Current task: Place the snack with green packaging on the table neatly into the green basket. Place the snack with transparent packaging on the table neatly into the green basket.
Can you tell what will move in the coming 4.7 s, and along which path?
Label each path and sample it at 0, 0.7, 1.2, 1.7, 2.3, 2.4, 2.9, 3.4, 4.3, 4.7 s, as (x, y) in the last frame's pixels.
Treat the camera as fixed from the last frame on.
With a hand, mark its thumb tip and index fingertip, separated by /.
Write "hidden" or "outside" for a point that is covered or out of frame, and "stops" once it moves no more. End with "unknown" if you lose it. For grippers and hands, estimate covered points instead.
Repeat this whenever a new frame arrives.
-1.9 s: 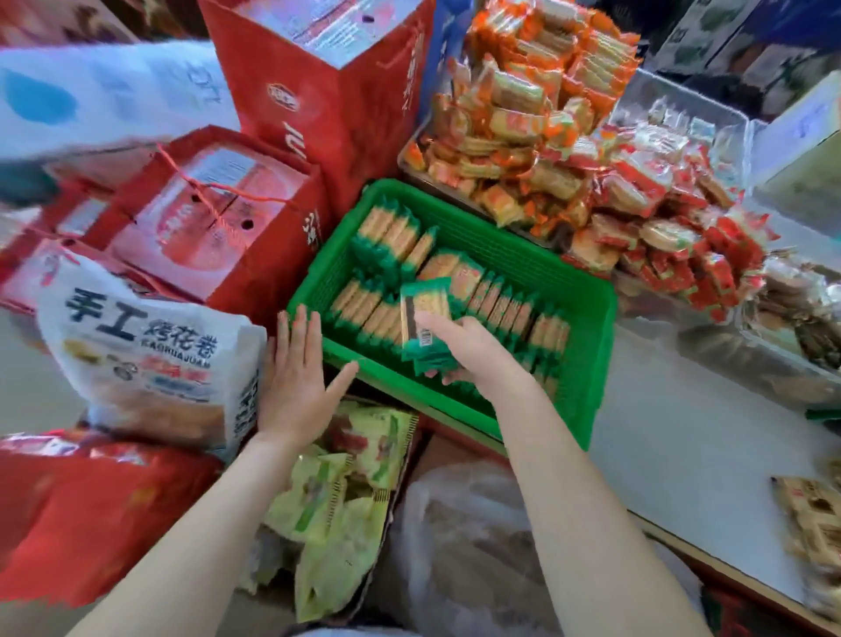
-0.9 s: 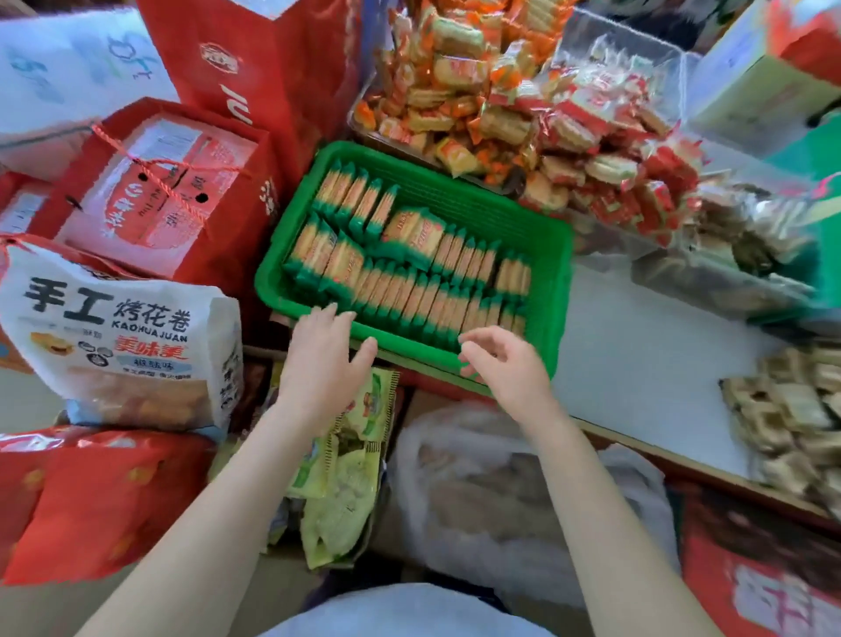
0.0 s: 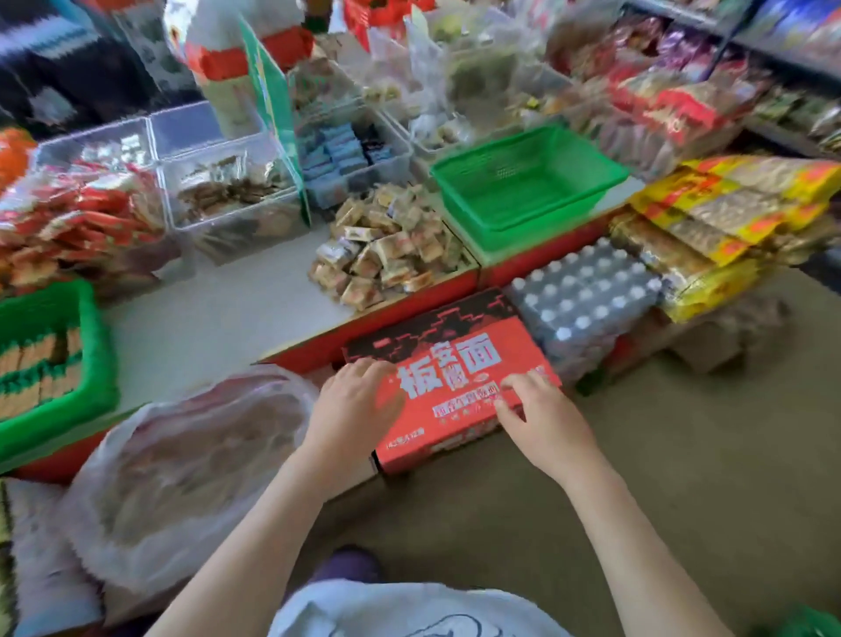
stack of clear-wrapped biscuit packs: hidden (398, 254) (398, 254) (396, 255) (442, 216) (437, 220) (415, 261) (417, 250) (404, 246) (430, 208)
left hand: (400, 385)/(394, 364) (473, 260)/(463, 260) (439, 243)/(409, 231) (409, 242)/(381, 258) (429, 202)/(431, 218) (441, 194)/(435, 220) (411, 233)/(410, 248) (395, 229)/(412, 231) (392, 216)/(392, 233) (413, 192)/(405, 215)
right hand: (498, 399)/(500, 384) (527, 253)/(529, 253) (469, 222)/(462, 220) (431, 243)/(438, 249) (451, 196)/(453, 206) (446, 203)/(447, 210) (431, 225)/(433, 219) (435, 200)/(434, 189) (406, 175)/(410, 179) (437, 166)/(435, 184)

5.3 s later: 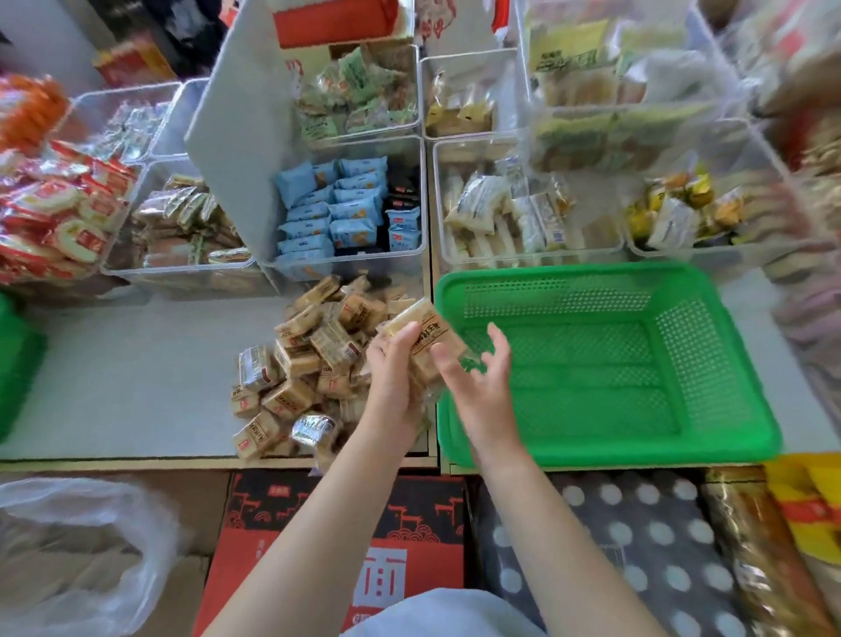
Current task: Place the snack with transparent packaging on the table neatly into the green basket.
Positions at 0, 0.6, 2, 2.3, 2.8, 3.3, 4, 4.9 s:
stack of clear-wrapped biscuit packs: (424, 339) (508, 334) (491, 317) (493, 318) (503, 316) stops
stack of clear-wrapped biscuit packs: (314, 431) (314, 431) (314, 431) (314, 431) (322, 422) (325, 423) (346, 423) (316, 449)
left hand: (425, 326)/(411, 331) (499, 344)/(457, 328) (447, 366)/(429, 353) (446, 363)/(430, 353) (337, 422)/(313, 402) (331, 435)/(310, 413) (310, 401)/(343, 407) (291, 436)/(309, 436)
right hand: (427, 349)/(471, 320) (503, 329)/(531, 324) (462, 319)/(526, 310) (466, 318)/(531, 304) (375, 366)/(381, 345) (365, 374)/(373, 344) (341, 408)/(354, 420) (381, 367)/(417, 361)

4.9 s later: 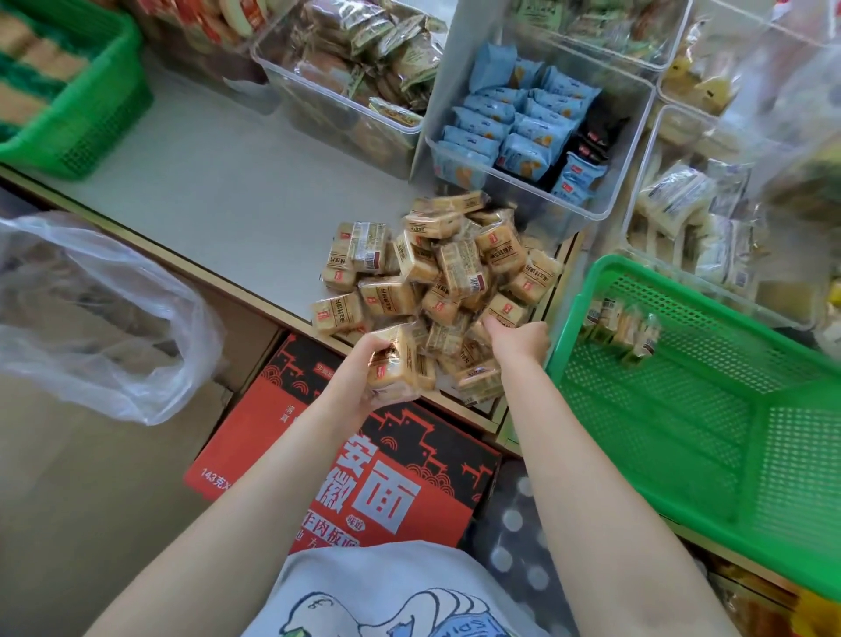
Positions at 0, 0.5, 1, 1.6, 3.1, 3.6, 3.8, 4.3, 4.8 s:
stack of clear-wrapped biscuit packs: (397, 364) (404, 372) (417, 358) (385, 364) (472, 338) (673, 360) (738, 394) (736, 400) (705, 362)
left hand: (390, 342)/(399, 349) (411, 346)/(416, 355) (427, 333)/(410, 331) (401, 336)/(390, 338) (465, 296)/(440, 309) (704, 358)/(643, 328) (777, 400)/(706, 362) (691, 379)/(640, 316) (591, 366)/(581, 308)
right hand: (489, 317)/(523, 329) (483, 311)/(518, 320) (434, 353)/(446, 335) (445, 334)/(463, 333) (487, 347)/(509, 345) (727, 394)/(688, 376) (775, 419)/(756, 395) (744, 402)/(768, 395) (667, 345)/(740, 346)

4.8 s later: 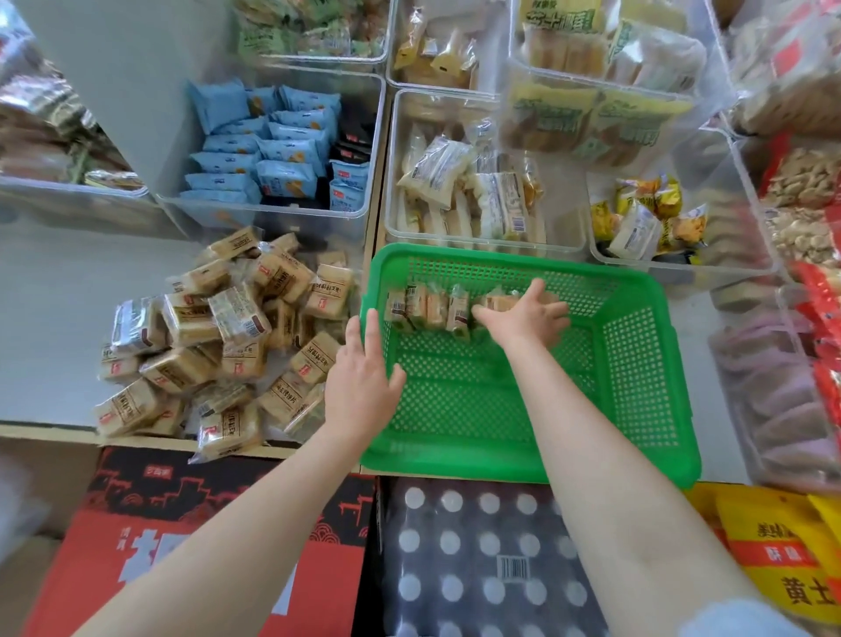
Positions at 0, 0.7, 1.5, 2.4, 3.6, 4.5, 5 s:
stack of clear-wrapped biscuit packs: (227, 431) (227, 431) (227, 431) (178, 430) (179, 427) (183, 377) (446, 318)
left hand: (397, 360)/(365, 307) (395, 362)/(365, 309) (230, 466)/(221, 428) (156, 435)/(188, 428) (184, 392)/(227, 401) (155, 346)/(154, 350) (432, 288)/(402, 297)
right hand: (474, 308)/(537, 283) (476, 298)/(546, 305) (314, 386)/(313, 373) (211, 455)/(224, 424) (174, 434)/(173, 363) (197, 326)/(212, 340) (440, 321)/(479, 309)

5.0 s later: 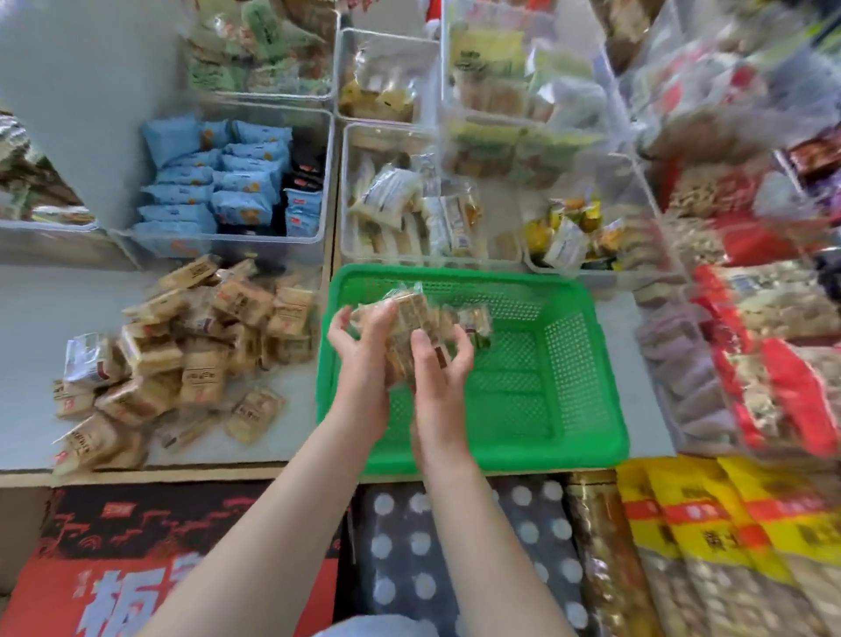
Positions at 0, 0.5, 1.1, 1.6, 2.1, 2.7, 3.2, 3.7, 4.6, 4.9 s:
stack of clear-wrapped biscuit packs: (407, 331) (539, 332) (525, 334) (525, 319) (532, 331) (540, 327) (532, 325) stops
stack of clear-wrapped biscuit packs: (254, 414) (254, 414) (254, 414) (254, 414) (254, 414) (254, 414) (257, 408) (176, 450) (174, 452) (118, 470)
left hand: (394, 305)/(367, 315) (472, 394)/(452, 408) (459, 415)/(447, 441) (454, 417)/(445, 445) (455, 421)/(447, 448) (424, 412)/(423, 419) (197, 464)/(190, 444) (156, 427)/(197, 432) (144, 416)/(184, 426) (113, 437)/(132, 434)
right hand: (401, 334)/(436, 322) (523, 332)/(595, 310) (511, 335)/(566, 330) (521, 305)/(564, 314) (517, 323)/(528, 310) (518, 331)/(529, 332) (244, 426)/(281, 393) (179, 445)/(207, 417) (171, 421)/(198, 400) (187, 359)/(195, 382)

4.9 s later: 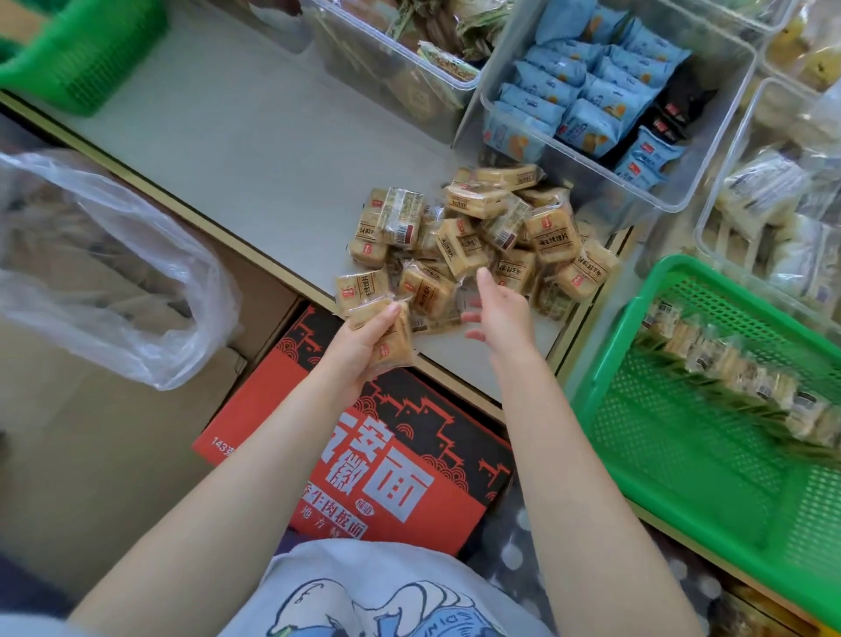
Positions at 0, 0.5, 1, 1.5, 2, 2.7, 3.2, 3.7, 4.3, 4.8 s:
stack of clear-wrapped biscuit packs: (382, 335) (372, 342) (368, 359) (370, 361) (646, 377) (751, 439) (667, 375) (659, 371) (651, 370) (644, 372)
left hand: (401, 309)/(399, 308) (390, 310)/(380, 311) (371, 327)/(382, 333) (357, 324)/(363, 325) (610, 293)/(626, 313) (658, 367)/(628, 349) (603, 368)/(594, 365) stops
right hand: (484, 270)/(473, 293) (437, 294)/(445, 296) (405, 283)/(442, 283) (490, 296)/(468, 302) (686, 382)/(656, 336) (773, 428)/(739, 412) (639, 359)/(705, 388) (630, 363)/(698, 394) (661, 385)/(687, 403) (670, 397)/(676, 394)

